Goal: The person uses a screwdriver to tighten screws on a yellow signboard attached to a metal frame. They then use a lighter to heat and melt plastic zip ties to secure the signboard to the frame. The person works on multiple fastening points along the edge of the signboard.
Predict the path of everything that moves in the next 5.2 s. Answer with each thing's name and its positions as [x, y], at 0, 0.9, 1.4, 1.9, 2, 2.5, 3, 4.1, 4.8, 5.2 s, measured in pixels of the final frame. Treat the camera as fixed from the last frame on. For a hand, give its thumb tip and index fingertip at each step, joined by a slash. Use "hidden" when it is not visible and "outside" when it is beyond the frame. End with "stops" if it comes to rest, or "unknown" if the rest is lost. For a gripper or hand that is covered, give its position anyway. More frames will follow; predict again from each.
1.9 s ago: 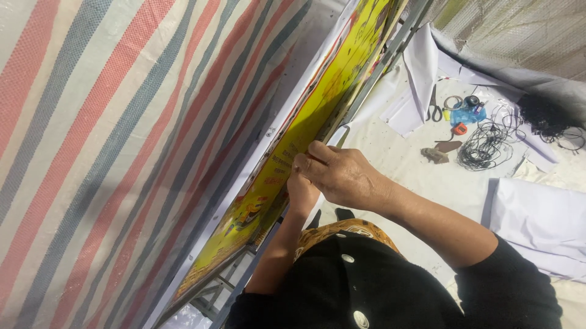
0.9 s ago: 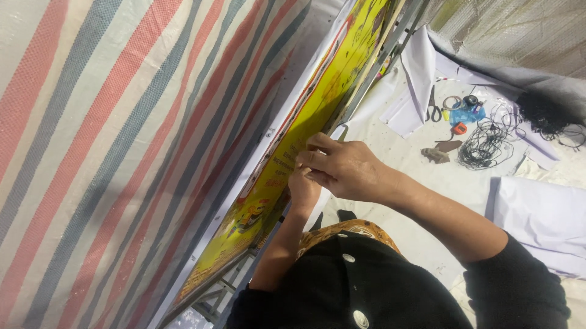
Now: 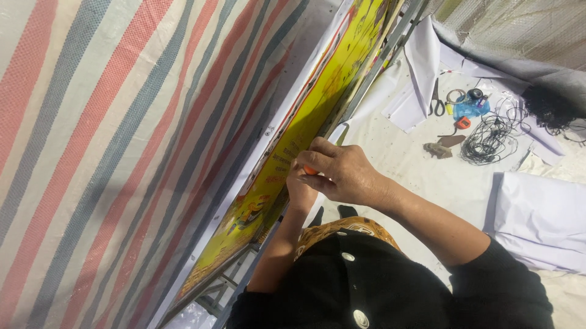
left hand: [316, 170]/[315, 169] [319, 175]/[314, 167] [316, 173]/[310, 166] [318, 171]/[311, 163] [318, 173]/[312, 162] [318, 173]/[313, 163] [314, 174]/[310, 166] [317, 167]/[309, 160] [300, 180]/[292, 173] [298, 181]/[291, 175]
right hand: [299, 175]/[293, 160] [306, 177]/[293, 165] [300, 178]/[292, 165] [303, 167]/[311, 161] [305, 166]/[316, 164] [306, 178]/[298, 163] [303, 175]/[295, 158] [310, 177]/[301, 167] [297, 176]/[294, 163] [302, 179]/[303, 167]

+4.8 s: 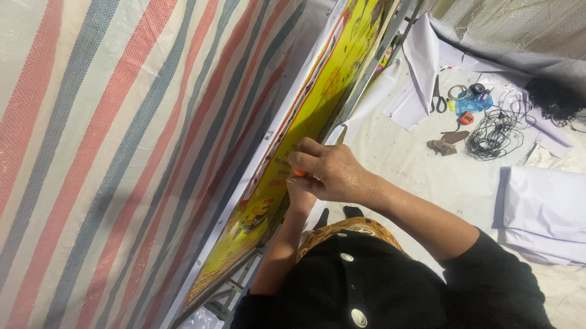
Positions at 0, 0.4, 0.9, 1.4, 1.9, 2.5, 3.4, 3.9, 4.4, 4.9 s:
left hand: [299, 182]/[291, 175] [297, 183]/[290, 177] [298, 183]/[291, 178] [296, 184]/[290, 178] [293, 184]/[287, 180] [295, 185]/[289, 181] [295, 181]/[291, 177] [315, 171]/[311, 169] [316, 168]/[310, 167] [316, 171]/[314, 172]
right hand: [291, 178]/[287, 165] [297, 181]/[296, 169] [295, 181]/[287, 174] [292, 176]/[296, 171] [293, 177]/[287, 162] [299, 174]/[289, 163] [302, 179]/[292, 173] [300, 169]/[299, 162] [298, 175]/[309, 166] [305, 175]/[304, 163]

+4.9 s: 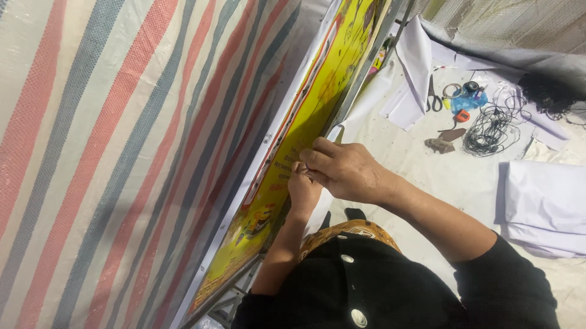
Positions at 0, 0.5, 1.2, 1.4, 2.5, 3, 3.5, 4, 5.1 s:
blue and orange screwdriver: [309, 166] [314, 163] [310, 167] [311, 163] [342, 150] [482, 165] [512, 211] [475, 215] [346, 186]
right hand: [307, 172]/[305, 161] [302, 173]/[310, 159] [303, 173]/[300, 166] [303, 169]/[301, 157] [336, 145]/[350, 125] [565, 147]/[546, 142] [585, 195]/[568, 191] [492, 188]/[498, 187] [331, 192]/[334, 174]

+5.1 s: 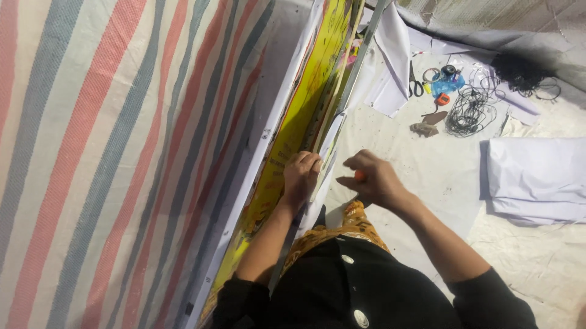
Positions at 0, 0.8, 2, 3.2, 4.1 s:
blue and orange screwdriver: [357, 175] [337, 152] [331, 155] stops
right hand: [342, 182]/[344, 164] [316, 167]/[328, 146] [306, 167]/[322, 150] stops

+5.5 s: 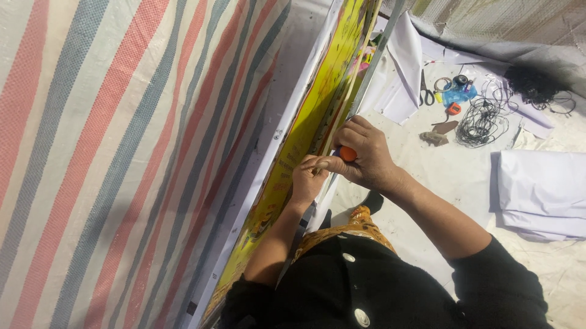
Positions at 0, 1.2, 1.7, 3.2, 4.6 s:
blue and orange screwdriver: [342, 154] [326, 160] [327, 157] [337, 146] [337, 152]
left hand: [327, 165]/[328, 161] [334, 167]/[330, 170] [321, 158]/[327, 166] [346, 164]/[342, 145] [341, 161]/[334, 154]
right hand: [317, 165]/[334, 150] [299, 177]/[317, 158] [299, 177]/[318, 155] [333, 150]/[341, 137] [334, 157]/[329, 141]

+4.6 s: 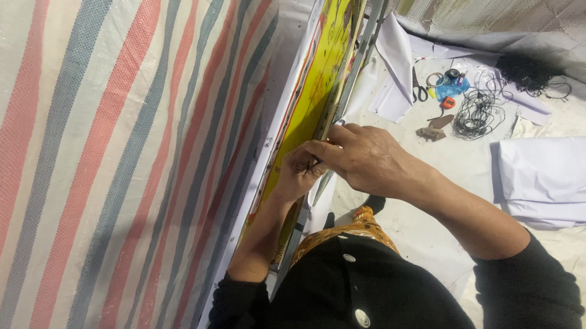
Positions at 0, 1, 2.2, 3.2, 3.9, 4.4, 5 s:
left hand: [331, 164]/[323, 157] [329, 166]/[326, 163] [335, 169]/[326, 145] [332, 167]/[327, 154] [323, 170]/[321, 167] [326, 162]/[321, 164] [321, 177]/[314, 162]
right hand: [320, 161]/[314, 145] [321, 163]/[319, 149] [327, 161]/[330, 152] [321, 168]/[327, 155] [320, 164]/[314, 147] [305, 172]/[314, 150] [318, 161]/[334, 147]

